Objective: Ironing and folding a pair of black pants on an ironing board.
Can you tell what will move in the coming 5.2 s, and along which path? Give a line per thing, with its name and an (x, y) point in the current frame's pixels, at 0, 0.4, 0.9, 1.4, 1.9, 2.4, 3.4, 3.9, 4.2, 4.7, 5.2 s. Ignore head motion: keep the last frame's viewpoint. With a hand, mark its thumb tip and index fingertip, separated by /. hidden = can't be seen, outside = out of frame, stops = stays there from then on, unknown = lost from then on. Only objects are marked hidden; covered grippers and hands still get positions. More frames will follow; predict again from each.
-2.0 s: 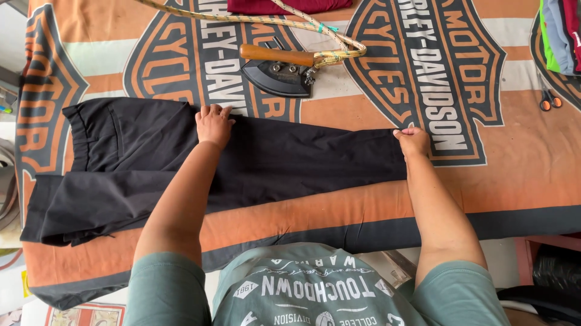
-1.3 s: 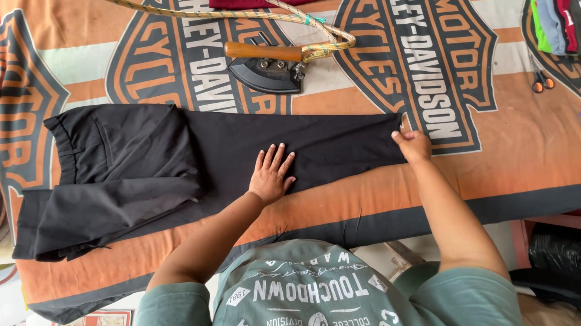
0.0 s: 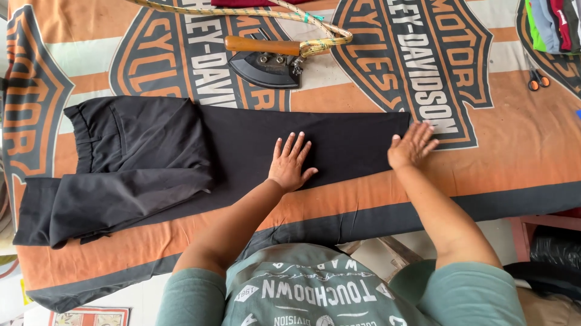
black pants: (218, 158) (212, 154) (212, 154) (226, 160) (222, 157) (205, 166) (199, 155) (206, 154) (206, 154) (204, 148) (199, 140)
steam iron with wooden handle: (266, 63) (266, 63) (260, 58) (260, 97) (270, 133) (198, 128) (296, 136) (378, 127) (340, 134) (256, 163) (170, 204)
left hand: (318, 175)/(311, 145) (319, 173)/(312, 143) (232, 171)/(227, 158) (182, 143)/(173, 136) (175, 113)/(169, 111) (132, 154)/(130, 154) (195, 202)/(174, 178) (186, 196)/(179, 181) (182, 195)/(175, 182) (139, 153)/(141, 144) (97, 125)/(105, 123)
right hand: (388, 135)/(407, 119) (365, 117)/(384, 101) (258, 55)/(259, 37) (266, 90)/(262, 73) (275, 128)/(269, 112) (200, 120)/(202, 106) (303, 125)/(304, 108) (389, 114)/(393, 106) (346, 120)/(346, 108) (259, 155)/(256, 140) (176, 194)/(167, 182)

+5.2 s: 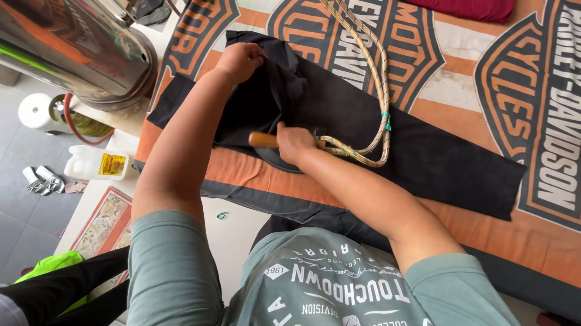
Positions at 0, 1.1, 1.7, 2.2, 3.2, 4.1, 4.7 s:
black pants: (309, 109) (308, 122) (311, 123) (311, 123) (321, 124) (331, 125) (334, 127)
steam iron with wooden handle: (286, 149) (465, 185) (485, 160) (424, 92) (376, 63) stops
left hand: (261, 59)/(266, 60) (286, 144)/(289, 139) (266, 141)/(272, 132) (231, 129)/(211, 126) (268, 127)/(268, 124) (259, 132)/(248, 117) (276, 145)/(272, 125)
right hand: (287, 144)/(283, 131) (475, 186)/(478, 175) (500, 154)/(505, 145) (432, 84)/(429, 75) (333, 103)/(321, 94) (494, 165)/(510, 157) (548, 184)/(553, 189)

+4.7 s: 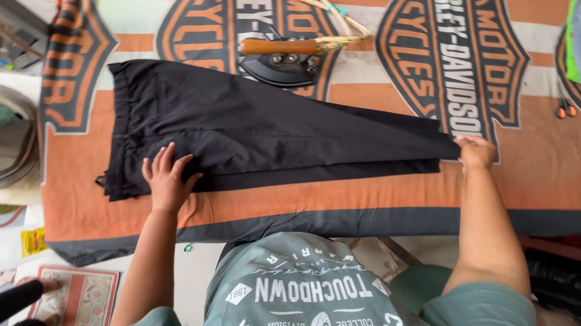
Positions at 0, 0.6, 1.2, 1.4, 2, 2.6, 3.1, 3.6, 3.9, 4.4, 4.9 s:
black pants: (263, 131) (248, 140) (239, 139) (235, 138) (242, 136) (265, 131) (265, 134) (262, 133) (257, 137) stops
steam iron with wooden handle: (280, 62) (280, 62) (280, 62) (280, 62) (280, 62) (280, 62) (280, 62) (280, 62) (280, 62) (278, 57) (300, 101)
left hand: (201, 176)/(188, 157) (204, 171)/(200, 166) (450, 136)/(435, 131) (451, 120)/(446, 116) (381, 166)/(386, 157) (238, 164)/(242, 166) (182, 179)/(160, 188) (159, 181)/(156, 192) (146, 173)/(126, 172) stops
right hand: (456, 134)/(461, 137) (454, 138)/(458, 140) (434, 153)/(442, 142) (444, 159)/(447, 158) (434, 155)/(439, 155) (445, 146)/(452, 150) (434, 155)/(442, 155) (412, 133)/(418, 121) (397, 133)/(415, 120) (281, 61)/(281, 37) (311, 94)/(305, 79)

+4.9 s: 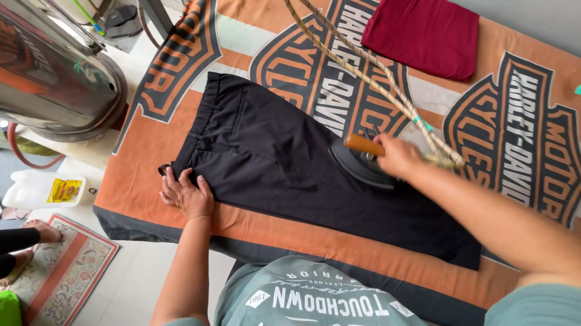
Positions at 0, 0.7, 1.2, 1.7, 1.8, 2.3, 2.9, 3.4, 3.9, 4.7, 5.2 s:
black pants: (309, 177) (309, 177) (309, 177) (309, 177) (309, 177) (309, 177) (309, 177) (309, 177) (309, 177) (318, 178) (355, 192)
steam iron with wooden handle: (365, 161) (319, 153) (319, 196) (403, 224) (426, 230) (437, 222) (319, 151) (318, 106) (331, 102) stops
left hand: (202, 178)/(190, 172) (198, 183)/(189, 176) (198, 184)/(188, 176) (200, 183)/(189, 176) (200, 183)/(190, 176) (198, 183)/(189, 174) (198, 184)/(188, 176) (197, 184)/(187, 176) (196, 183)/(187, 174) (186, 178)/(178, 175) (209, 193)/(195, 184)
right hand: (377, 159)/(376, 143) (326, 150)/(326, 133) (329, 191)/(324, 177) (418, 226)/(421, 211) (443, 232)/(446, 219) (460, 223)/(457, 208) (326, 146)/(323, 133) (325, 99)/(331, 90) (351, 163)/(359, 150) (473, 244)/(493, 249) (524, 250)/(540, 252)

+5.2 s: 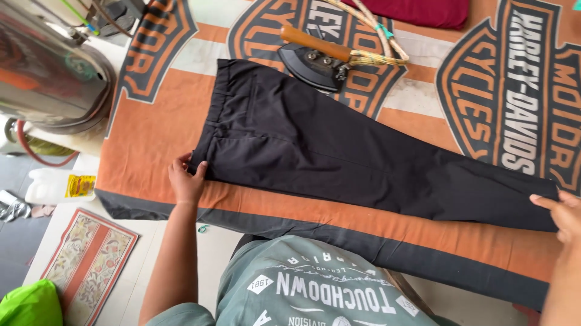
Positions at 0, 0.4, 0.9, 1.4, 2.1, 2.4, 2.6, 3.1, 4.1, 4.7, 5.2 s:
black pants: (350, 154) (287, 136) (289, 134) (287, 136) (289, 142) (266, 131) (267, 133) (267, 140) stops
steam iron with wooden handle: (314, 62) (314, 62) (314, 62) (314, 62) (314, 62) (314, 62) (314, 62) (314, 62) (313, 61) (305, 104) (271, 115)
left hand: (203, 163)/(188, 155) (197, 141)/(203, 138) (225, 135)/(222, 125) (275, 146)/(267, 121) (322, 160)/(322, 140) (216, 122)/(248, 125) (241, 137)/(242, 128) (245, 137)/(235, 116) (257, 142)/(242, 119) (224, 167)/(216, 162) (224, 169)/(218, 164)
right hand: (527, 194)/(545, 194) (336, 133)/(348, 115) (329, 157)/(333, 143) (360, 157)/(368, 157) (339, 148)/(357, 113) (249, 138)/(270, 102) (241, 167)/(240, 144) (291, 125)/(306, 105) (312, 60)/(320, 32) (314, 97)/(312, 79) (275, 109)/(274, 90)

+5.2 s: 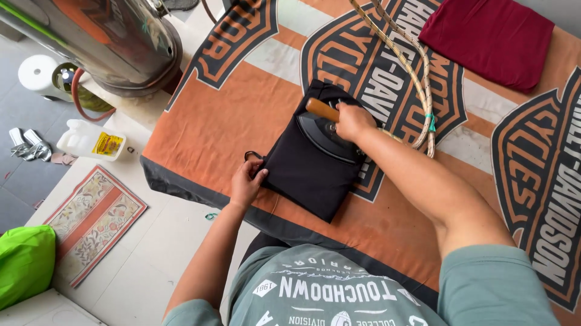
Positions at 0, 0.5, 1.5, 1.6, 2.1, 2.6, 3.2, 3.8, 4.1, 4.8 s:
black pants: (313, 158) (313, 158) (320, 153) (319, 153) (308, 150) (288, 148) (291, 173) (295, 181) (350, 185) (525, 29)
steam iron with wooden handle: (330, 130) (325, 196) (401, 118) (405, 117) (385, 103) (373, 98) stops
left hand: (268, 170)/(262, 163) (205, 162)/(205, 156) (280, 160)/(264, 161) (279, 161)/(264, 162) (254, 154)/(248, 149) (255, 184)/(235, 193) (248, 195)/(238, 188) (250, 191)/(242, 179) (292, 171)/(291, 154) outside
right hand: (337, 127)/(339, 108) (334, 202)/(328, 183) (413, 109)/(423, 105) (419, 109)/(426, 103) (397, 97)/(405, 86) (350, 133)/(358, 118) (346, 187)/(353, 179) (337, 182)/(346, 179) (395, 190)/(399, 185) (572, 54)/outside

